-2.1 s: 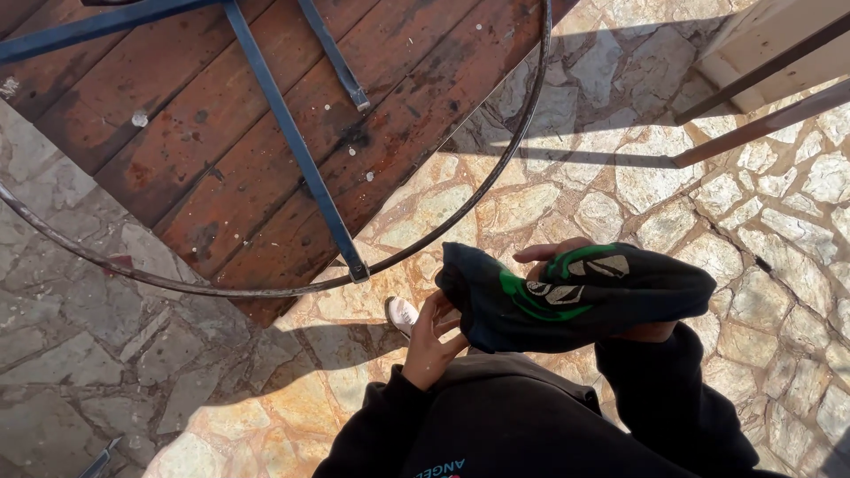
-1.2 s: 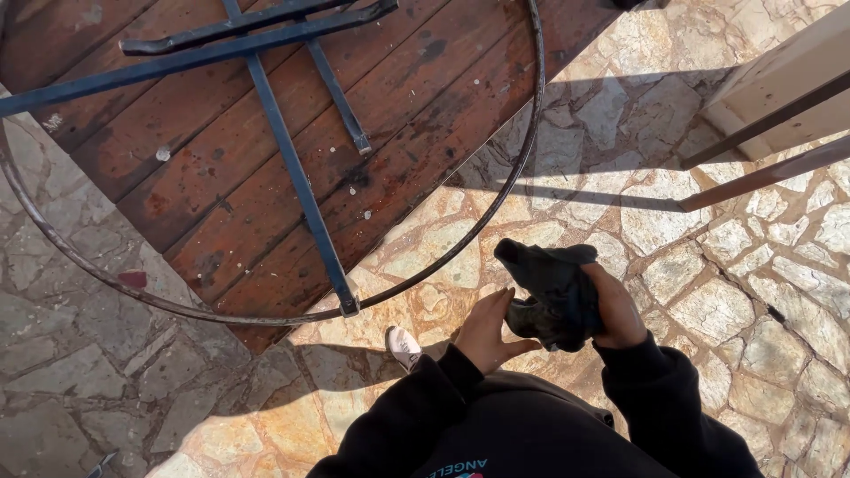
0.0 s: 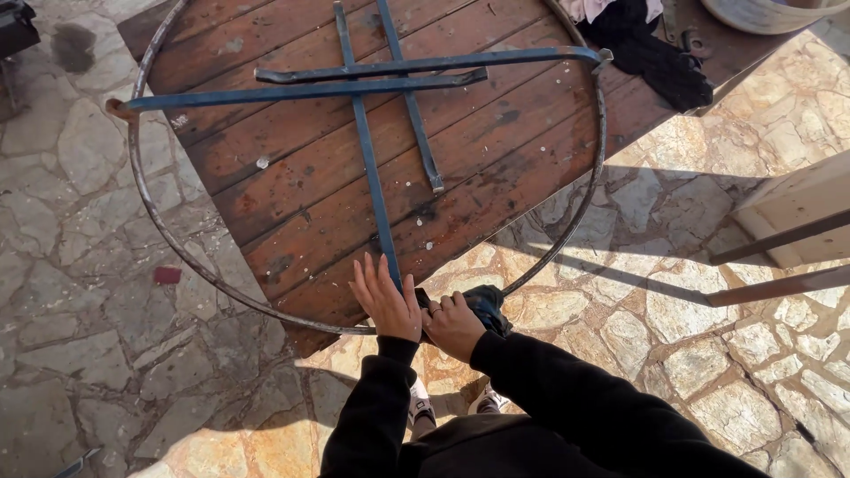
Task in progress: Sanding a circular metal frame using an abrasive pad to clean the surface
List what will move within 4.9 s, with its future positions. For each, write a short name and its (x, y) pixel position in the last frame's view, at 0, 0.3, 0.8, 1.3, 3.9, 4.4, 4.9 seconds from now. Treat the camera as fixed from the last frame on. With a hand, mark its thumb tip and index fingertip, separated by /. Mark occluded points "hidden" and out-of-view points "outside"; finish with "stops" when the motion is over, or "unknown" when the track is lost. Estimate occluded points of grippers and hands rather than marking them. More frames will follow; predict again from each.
dark teal cloth with green print: (481, 309) (471, 318) (521, 280) (469, 297) (644, 78) stops
right hand: (424, 326)/(424, 310) (468, 320)/(464, 299) (494, 293)/(499, 286) (400, 329)/(409, 286) outside outside outside

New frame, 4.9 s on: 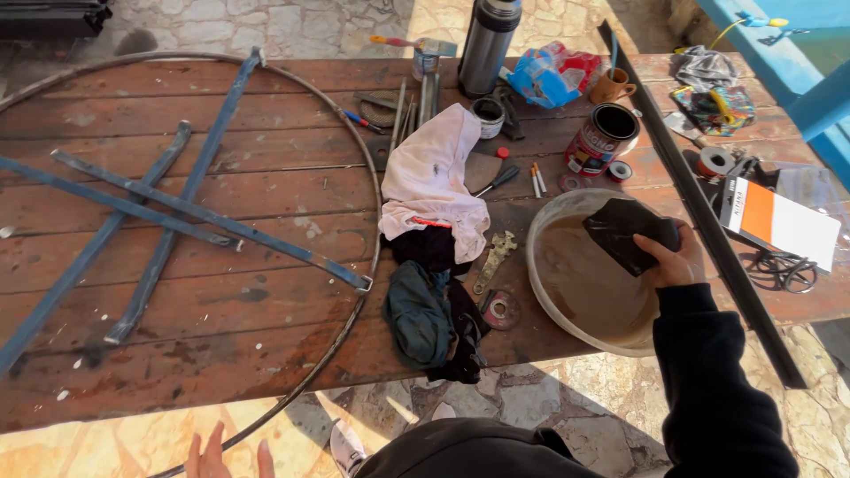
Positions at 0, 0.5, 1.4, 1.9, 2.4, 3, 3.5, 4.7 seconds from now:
black abrasive sheet: (630, 234) (570, 251) outside outside outside outside outside (100, 474)
left hand: (265, 441)/(220, 428) outside outside outside outside outside outside outside
right hand: (637, 234)/(662, 222) (577, 269)/(575, 241) outside outside outside (151, 466)/(153, 448) outside (87, 467)/(95, 454)

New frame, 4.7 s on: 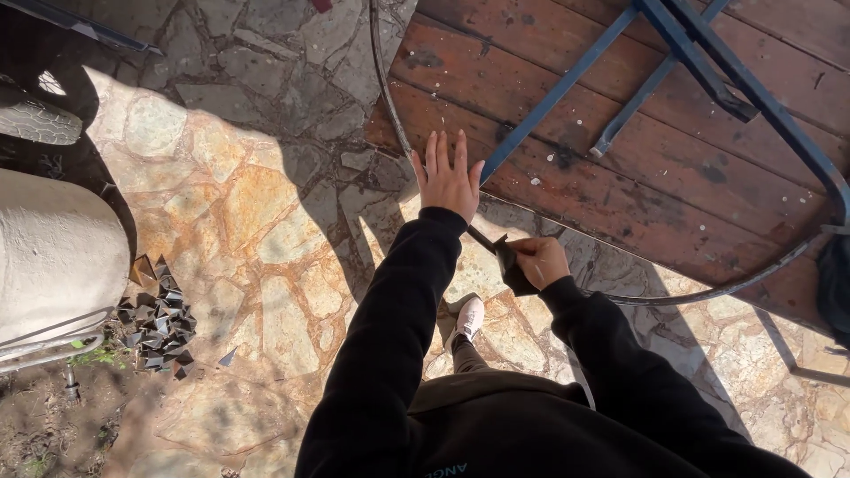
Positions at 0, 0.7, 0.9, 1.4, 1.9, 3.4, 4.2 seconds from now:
black abrasive sheet: (511, 266) (506, 269) (472, 242) (477, 249) (473, 243) (539, 282) (511, 267)
left hand: (483, 163)/(462, 132) (480, 168)/(459, 143) (479, 166)/(458, 142) (479, 169)/(460, 145) (476, 167)/(456, 143) (469, 170)/(455, 150) (467, 169)/(451, 148)
right hand: (505, 254)/(504, 246) (511, 275)/(504, 271) (475, 247)/(470, 244) (483, 255)/(475, 247) (468, 218)/(464, 214) (537, 299)/(525, 289) (463, 283)/(498, 250)

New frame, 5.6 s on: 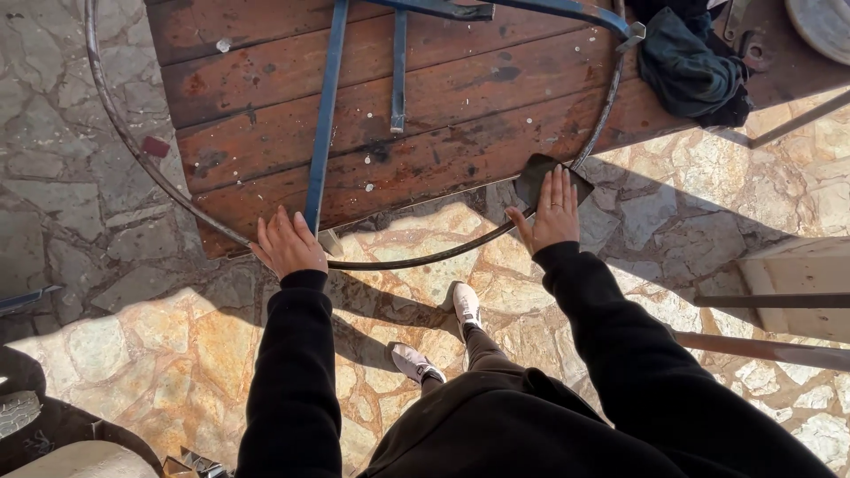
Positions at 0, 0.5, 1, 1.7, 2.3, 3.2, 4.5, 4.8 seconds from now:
black abrasive sheet: (550, 183) (520, 212) (480, 233) (422, 263) (362, 269) (369, 254) (374, 275) (391, 276)
left hand: (298, 215)/(282, 209) (298, 213)/(282, 206) (295, 215)/(284, 209) (303, 218)/(282, 214) (304, 216)/(284, 212) (304, 209)/(286, 201) (268, 352)/(243, 346) (266, 359)/(240, 350)
right hand: (503, 213)/(547, 173) (456, 259)/(487, 229) (425, 306)/(417, 258) (461, 307)/(408, 269) (384, 286)/(350, 278) (365, 281)/(356, 244) (370, 272)/(370, 266) (391, 275)/(390, 268)

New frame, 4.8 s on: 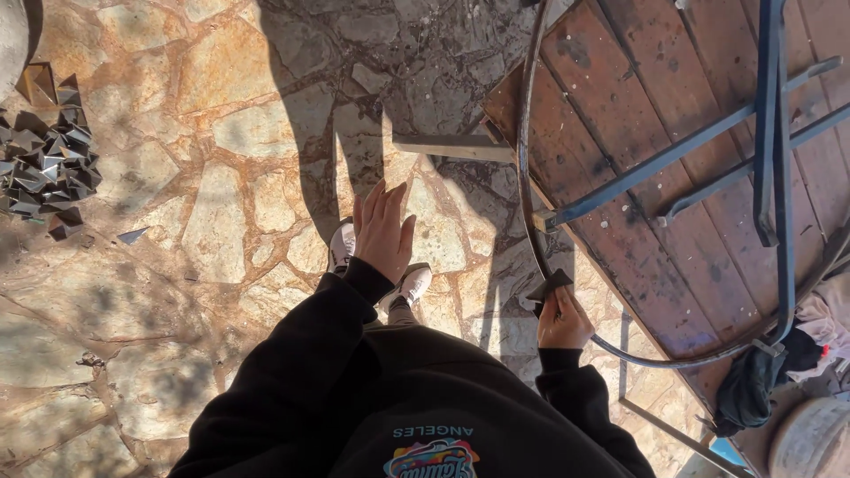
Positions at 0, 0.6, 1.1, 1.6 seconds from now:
black abrasive sheet: (550, 291) (538, 272) (555, 299) (558, 256)
left hand: (414, 219)/(404, 186) (419, 231)/(422, 203) (404, 236)/(408, 206) (420, 243)/(416, 220)
right hand: (551, 291)/(556, 286) (542, 271)/(546, 264) (562, 293)/(562, 287) (546, 260)/(557, 241)

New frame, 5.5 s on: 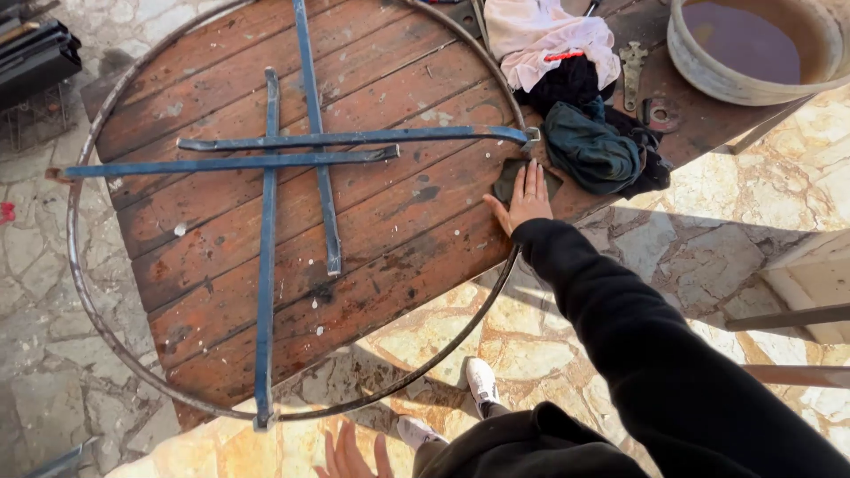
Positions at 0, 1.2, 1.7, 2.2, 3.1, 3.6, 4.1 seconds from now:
black abrasive sheet: (523, 182) (452, 363) (434, 381) (305, 425) (334, 413) (335, 403) (247, 422)
left hand: (381, 432)/(353, 428) (295, 448)/(267, 407) (266, 452)/(242, 413) (247, 464)/(218, 431) outside/(181, 458) outside outside
right hand: (486, 198)/(524, 167) (512, 351)/(455, 347) (485, 377)/(445, 360) (352, 385)/(311, 401) (346, 439)/(307, 412) (346, 413)/(326, 408) outside/(238, 422)

